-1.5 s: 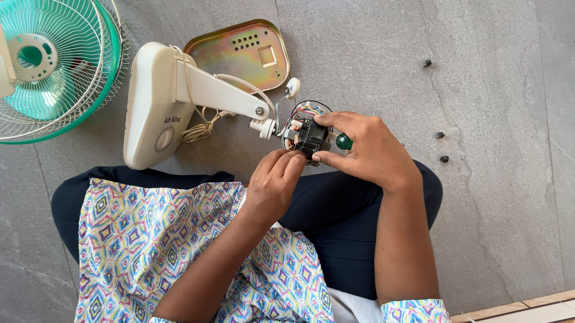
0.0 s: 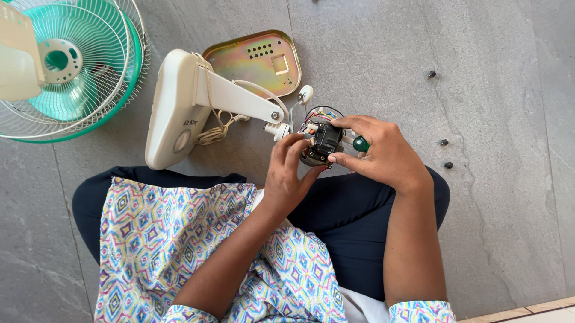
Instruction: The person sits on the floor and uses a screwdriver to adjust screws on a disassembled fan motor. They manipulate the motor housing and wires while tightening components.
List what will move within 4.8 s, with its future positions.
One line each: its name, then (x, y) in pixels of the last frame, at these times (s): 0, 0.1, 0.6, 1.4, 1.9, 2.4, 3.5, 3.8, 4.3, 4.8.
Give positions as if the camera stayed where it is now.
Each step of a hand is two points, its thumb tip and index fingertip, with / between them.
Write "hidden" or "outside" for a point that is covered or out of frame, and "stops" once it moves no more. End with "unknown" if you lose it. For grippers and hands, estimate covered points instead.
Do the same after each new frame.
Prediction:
green-handled screwdriver: (361, 144) (367, 145) (393, 183) (358, 149) (363, 149) (364, 149) (364, 195) (361, 196) stops
left hand: (322, 167)/(307, 140) (323, 168)/(308, 140) (324, 169)/(320, 149) (324, 167)/(306, 152) (336, 169)/(310, 137) (332, 161)/(314, 132) (334, 169)/(317, 135) stops
right hand: (329, 161)/(333, 124) (333, 157)/(340, 124) (445, 178)/(421, 184) (328, 152)/(341, 131) (329, 150)/(342, 130) (329, 150)/(342, 128) (415, 226)/(388, 219) (388, 214)/(373, 214) (385, 219)/(371, 217) (397, 226)/(379, 221)

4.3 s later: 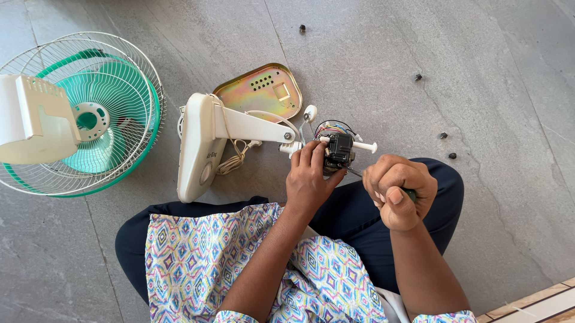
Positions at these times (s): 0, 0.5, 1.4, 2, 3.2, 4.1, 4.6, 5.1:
green-handled screwdriver: (370, 180) (372, 179) (369, 177) (366, 173) (371, 170) (368, 188) (368, 180) (336, 189)
left hand: (343, 170)/(323, 143) (342, 170)/(323, 143) (344, 169)/(322, 143) (344, 168)/(323, 142) (343, 167)/(323, 141) (343, 164)/(322, 140) (344, 169)/(323, 142) (329, 163)/(323, 140)
right hand: (399, 192)/(387, 199) (411, 196)/(395, 201) (403, 191)/(391, 198) (393, 188)/(385, 194) (424, 185)/(405, 192) (349, 199)/(361, 198) (353, 185)/(360, 191) (307, 197)/(329, 194)

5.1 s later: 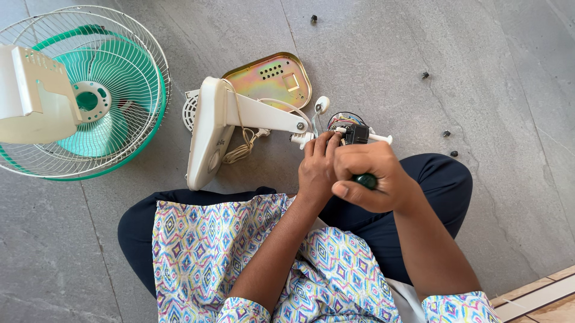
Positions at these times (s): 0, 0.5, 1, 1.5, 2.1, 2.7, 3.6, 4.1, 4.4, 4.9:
green-handled screwdriver: (364, 180) (312, 214) (348, 212) (396, 173) (393, 173) (392, 173) (392, 173) (394, 176) (448, 180) (369, 127)
left hand: (341, 155)/(337, 132) (359, 159)/(336, 132) (357, 158)/(335, 133) (356, 159)/(336, 142) (355, 157)/(346, 153) (354, 159)/(347, 151) (353, 159)/(349, 150) (355, 158)/(347, 149) (352, 155)/(344, 147) (352, 152)/(342, 148)
right hand: (335, 187)/(354, 185) (282, 237)/(299, 217) (295, 244)/(314, 233) (368, 167)/(372, 159) (365, 168)/(366, 159) (365, 171)/(365, 158) (364, 170)/(364, 157) (366, 175)/(364, 156) (414, 165)/(416, 163) (348, 127)/(349, 117)

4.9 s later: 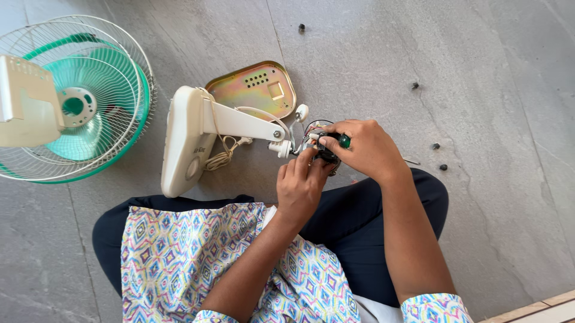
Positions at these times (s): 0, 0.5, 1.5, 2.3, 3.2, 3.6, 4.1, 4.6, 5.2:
green-handled screwdriver: (346, 142) (343, 145) (321, 129) (354, 122) (360, 156) stops
cream fan stand with exposed motor: (246, 126) (242, 125) (222, 124) stops
left hand: (329, 166)/(319, 161) (311, 167)/(294, 148) (170, 165)/(134, 150) (319, 156)/(302, 109) (325, 153)/(311, 111) stops
right hand: (324, 141)/(326, 131) (319, 166)/(322, 129) (303, 152)/(304, 123) (318, 131)/(332, 111) (383, 139)/(375, 151) (378, 142)/(371, 153) (376, 144)/(368, 155) (376, 145)/(368, 156) (375, 140)/(370, 153)

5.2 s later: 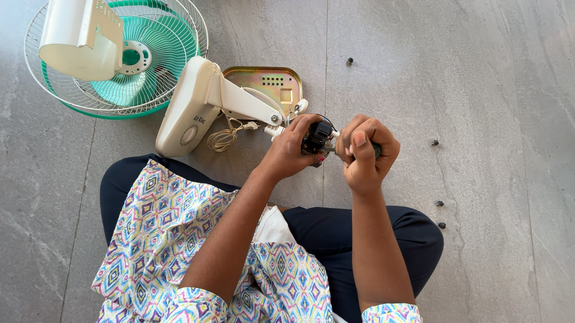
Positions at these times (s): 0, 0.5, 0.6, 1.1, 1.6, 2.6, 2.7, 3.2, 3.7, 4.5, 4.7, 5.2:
green-handled screwdriver: (346, 150) (348, 140) (348, 139) (346, 139) (349, 144) (352, 149) (352, 146) (353, 150) (342, 152) (355, 154) (350, 156) (357, 157)
left hand: (323, 161)/(321, 120) (324, 159)/(316, 127) (324, 159)/(316, 127) (324, 159)/(316, 128) (324, 159)/(313, 135) (324, 155)/(318, 147) (324, 155)/(318, 148) (327, 158)/(318, 145) (323, 154)/(319, 147) (322, 156)/(314, 148) (321, 155)/(314, 148) (325, 161)/(311, 144)
right hand: (361, 134)/(357, 152) (371, 124)/(367, 124) (371, 122)/(371, 119) (342, 130)/(348, 124) (327, 145)/(357, 132) (323, 132)/(357, 129) (323, 139)/(353, 115) (339, 154)/(359, 138) (341, 164)/(347, 143) (336, 140)/(367, 150) (345, 167)/(354, 145) (344, 151)/(383, 166)

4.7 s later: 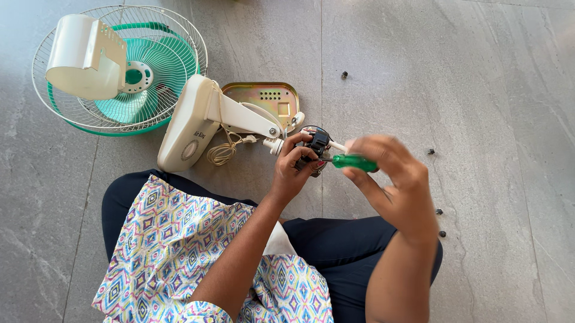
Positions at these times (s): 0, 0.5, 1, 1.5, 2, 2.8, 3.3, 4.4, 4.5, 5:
right hand: (343, 171)/(351, 151) (342, 157)/(380, 171) (339, 172)/(355, 146) (341, 159)/(367, 157) (347, 168)/(349, 144) (362, 157)/(368, 142) (362, 154)/(375, 148) (343, 161)/(357, 143) (343, 165)/(349, 149) (339, 155)/(354, 144)

